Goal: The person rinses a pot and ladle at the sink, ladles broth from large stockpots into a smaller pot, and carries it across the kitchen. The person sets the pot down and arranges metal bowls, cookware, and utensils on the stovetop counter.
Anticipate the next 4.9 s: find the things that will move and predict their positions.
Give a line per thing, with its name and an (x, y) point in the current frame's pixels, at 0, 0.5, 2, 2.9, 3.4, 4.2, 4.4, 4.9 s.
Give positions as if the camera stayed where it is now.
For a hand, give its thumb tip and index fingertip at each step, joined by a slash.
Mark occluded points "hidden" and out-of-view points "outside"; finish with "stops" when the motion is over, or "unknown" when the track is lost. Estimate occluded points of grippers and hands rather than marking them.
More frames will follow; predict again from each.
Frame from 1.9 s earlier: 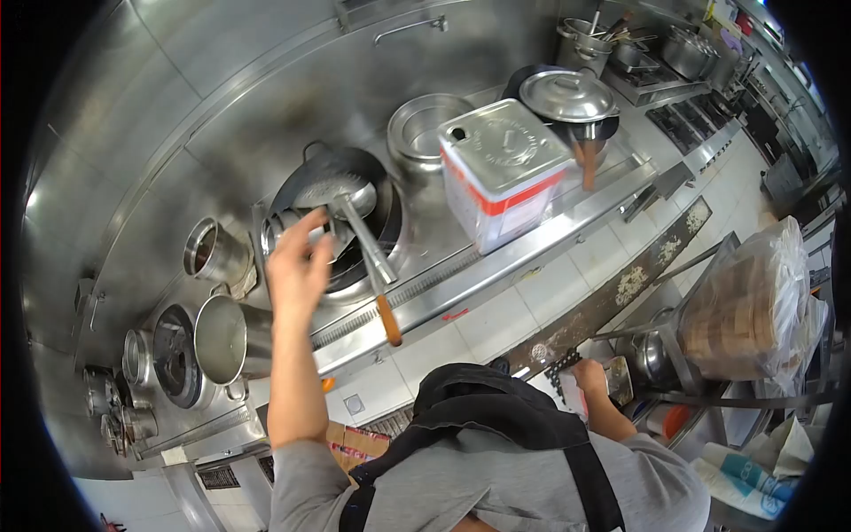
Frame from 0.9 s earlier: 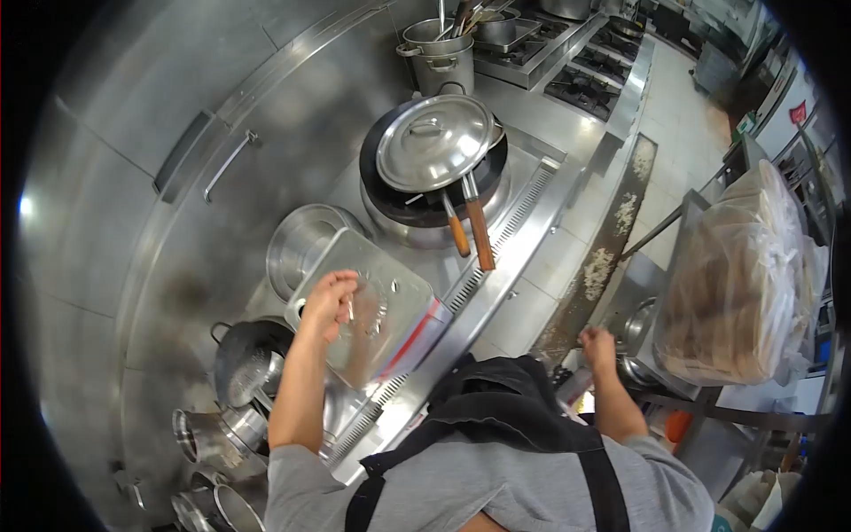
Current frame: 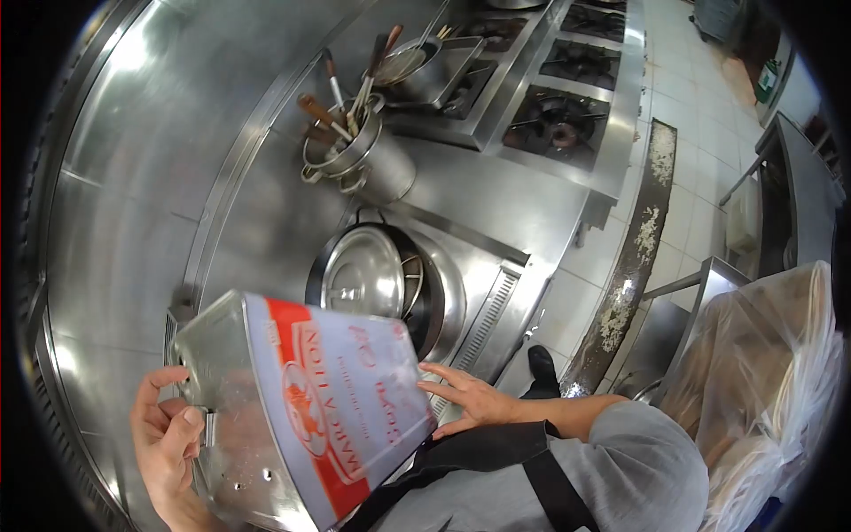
square oil tin with red and white label: (303, 406) (497, 216) (480, 193) stops
left hand: (193, 405)/(182, 378) (480, 173)/(488, 153) (333, 491)/(325, 478) outside outside outside outside (400, 519)/(399, 514)
right hand: (439, 434)/(422, 383) (528, 324)/(572, 267) (443, 443)/(435, 433) (382, 518)/(378, 513) outside/(401, 531) (457, 459)/(459, 450) (473, 424)/(476, 414) (467, 411)/(472, 403)

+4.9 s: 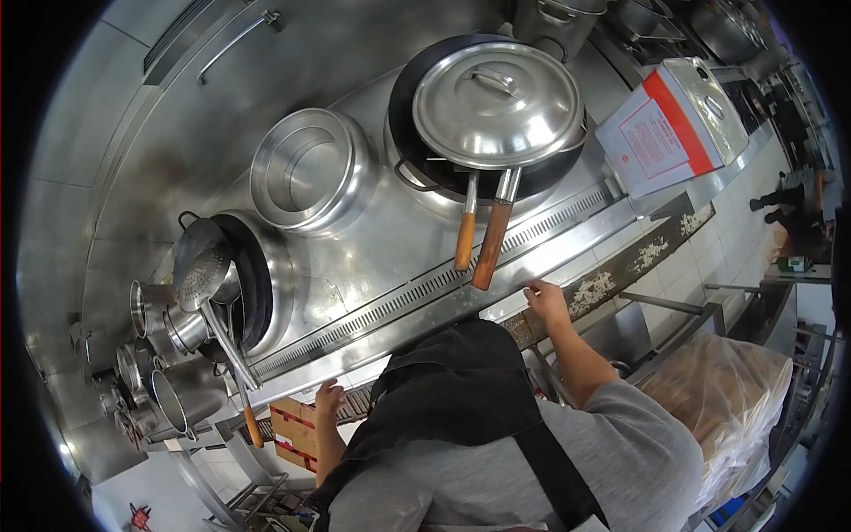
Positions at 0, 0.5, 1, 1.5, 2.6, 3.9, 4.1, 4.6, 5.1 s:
round steel wok lid: (496, 105) (496, 105) (476, 101) (427, 168) (411, 12) (364, 26) (364, 26) (364, 26) hidden
black wok holding a ladle and metal racks: (487, 125) (487, 125) (487, 125) (487, 125) (487, 125) (480, 129) (476, 130) (464, 146) (321, 264)
mesh strainer with wooden handle: (507, 190) (507, 190) (507, 190) (507, 190) (507, 190) (541, 92) (533, 90) (510, 100) (314, 176)
left hand: (340, 388)/(336, 380) (365, 426)/(364, 419) (354, 321)/(338, 300) (309, 132)/(295, 119) (379, 4)/outside (430, 201)/(436, 186) (439, 208)/(443, 192) (443, 239)/(435, 218) (324, 416)/(311, 378)
right hand: (525, 290)/(529, 284) (513, 125)/(523, 112) (507, 75)/(497, 62) (487, 93)/(483, 68) (585, 263)/(586, 263) (583, 202)/(586, 175) (583, 178)/(584, 154) (568, 195)/(563, 182) (459, 277)/(437, 247)

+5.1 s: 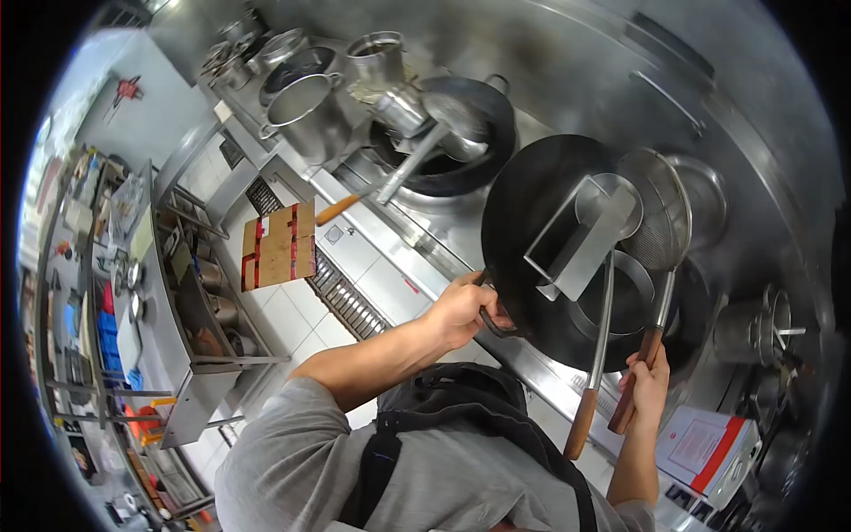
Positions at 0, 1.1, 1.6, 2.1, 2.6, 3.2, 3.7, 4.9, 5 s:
black wok holding a ladle and metal racks: (580, 253) (148, 207) (148, 197) (160, 147) (193, 109) (214, 78) (227, 71) (290, 71) (290, 71)
mesh strainer with wooden handle: (656, 237) (171, 179) (165, 184) (176, 130) (215, 95) (234, 77) (250, 55) (278, 61) (278, 61)
left hand: (490, 313)/(509, 284) (139, 254)/(141, 246) (135, 226)/(138, 223) (145, 172)/(145, 170) (167, 124)/(169, 122) (196, 69)/(197, 69) (195, 73)/(203, 72) (227, 116)/(232, 118) (224, 123)/(230, 126)
right hand: (638, 365)/(643, 341) (190, 186)/(187, 179) (178, 181)/(177, 177) (187, 142)/(188, 136) (210, 113)/(215, 110) (220, 99)/(227, 95) (233, 80)/(243, 73) (244, 138)/(249, 135) (238, 172)/(242, 173)

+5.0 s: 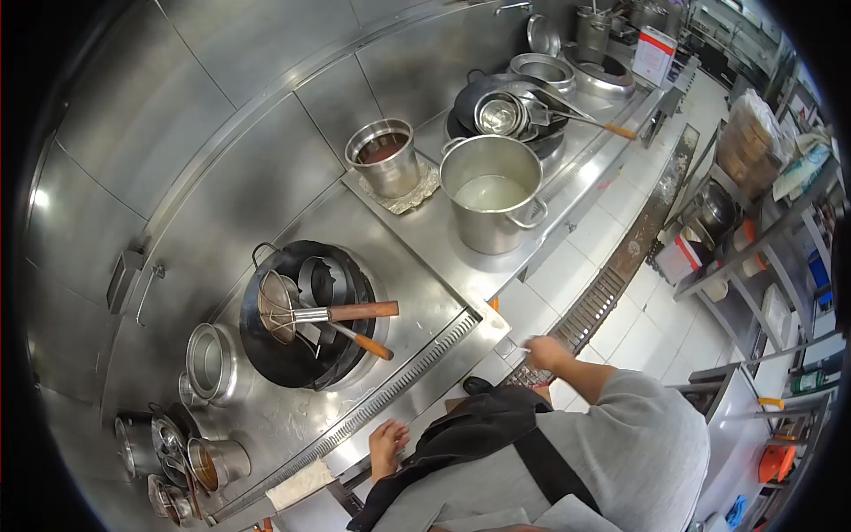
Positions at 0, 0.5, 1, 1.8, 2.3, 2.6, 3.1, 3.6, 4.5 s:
wide steel pot: (500, 116) (500, 116) (500, 116) (496, 111) (487, 75) (492, 92) (493, 77) (571, 62) (593, 110)
small steel pot: (496, 118) (496, 118) (496, 118) (497, 114) (488, 79) (492, 95) (493, 80) (572, 64) (594, 111)
left hand: (392, 424)/(394, 419) (468, 392)/(463, 381) (466, 311)/(448, 302) (415, 229)/(398, 226) (458, 71)/(448, 71) (459, 67)/(446, 75) (455, 75)/(451, 81) (515, 50)/(508, 48) (580, 97)/(575, 98)
right hand: (525, 355)/(525, 351) (572, 348)/(576, 348) (580, 178)/(581, 177) (510, 91)/(511, 90) (507, 56)/(512, 56) (510, 70)/(513, 70) (510, 55)/(514, 55) (584, 47)/(587, 48) (608, 97)/(610, 98)

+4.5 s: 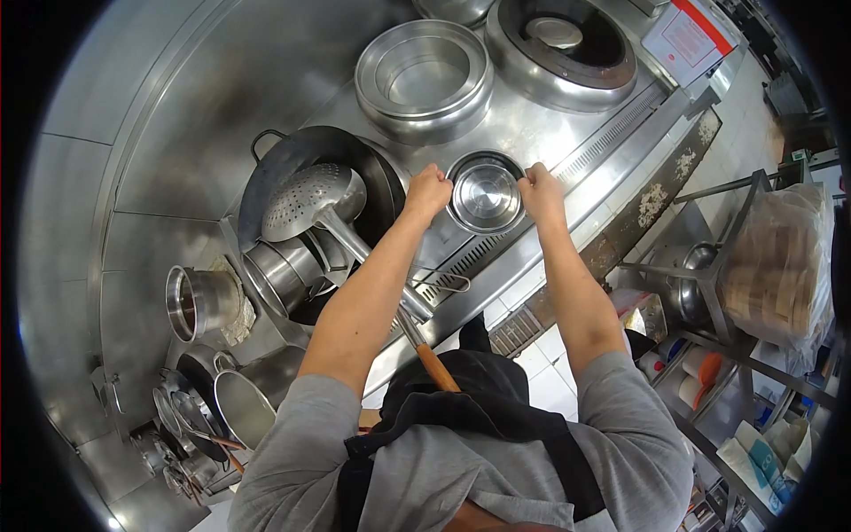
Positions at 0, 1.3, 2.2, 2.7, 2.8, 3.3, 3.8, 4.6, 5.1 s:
wide steel pot: (485, 193) (524, 283) (273, 493) (212, 470) (214, 468) (208, 480) (199, 482) (221, 483) (223, 483)
small steel pot: (485, 198) (281, 241) (263, 519) (215, 510) (194, 492) (159, 427) (163, 411) (200, 459) (203, 469)
small steel pot: hidden (544, 287) (268, 516) (207, 488) (210, 482) (212, 482) (205, 485) (210, 490) (214, 488)
left hand: (446, 183)/(439, 179) (247, 294)/(248, 287) outside (221, 521)/(223, 522) (198, 502)/(200, 503) (163, 432)/(162, 431) (169, 421)/(169, 418) (189, 451)/(190, 451) (197, 456)/(197, 456)
right hand: (523, 179)/(529, 178) (581, 290)/(585, 277) (255, 498)/(254, 497) (200, 473)/(199, 472) (203, 471)/(203, 471) (202, 489)/(202, 492) (193, 490)/(194, 492) (218, 489)/(220, 492) (219, 488)/(221, 491)

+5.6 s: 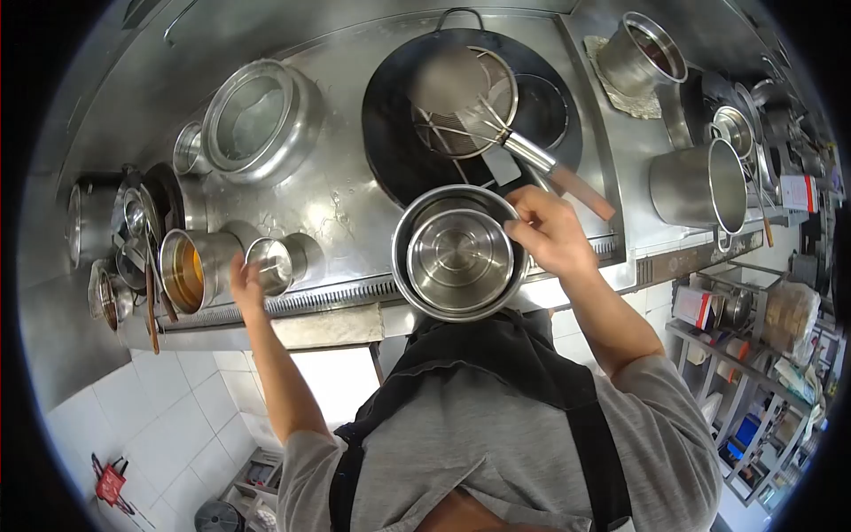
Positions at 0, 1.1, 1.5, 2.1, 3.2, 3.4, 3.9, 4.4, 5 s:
wide steel pot: (460, 253) (686, 265) (680, 296) (657, 270) (758, 238) (779, 256) (750, 301) (758, 282) (730, 270)
small steel pot: (459, 261) (679, 146) (668, 145) stops
medium steel pot: (731, 133) (731, 133) (731, 133) (731, 133) (731, 133) (731, 133) (733, 136) (773, 127) (580, 213)
left hand: (253, 267)/(239, 256) (656, 127)/(652, 120) (645, 145)/(636, 135) (649, 289)/(637, 276) (755, 265)/(761, 252) (774, 261)/(779, 250) (736, 122)/(736, 106) (766, 105)/(760, 96) (539, 247)/(483, 259)
right hand: (514, 224)/(525, 221) (704, 286)/(703, 282) (695, 310)/(696, 313) (691, 256)/(686, 262) (771, 272)/(782, 253) (770, 287)/(779, 271) (746, 318)/(752, 323) (754, 304)/(760, 304) (739, 304)/(749, 290)

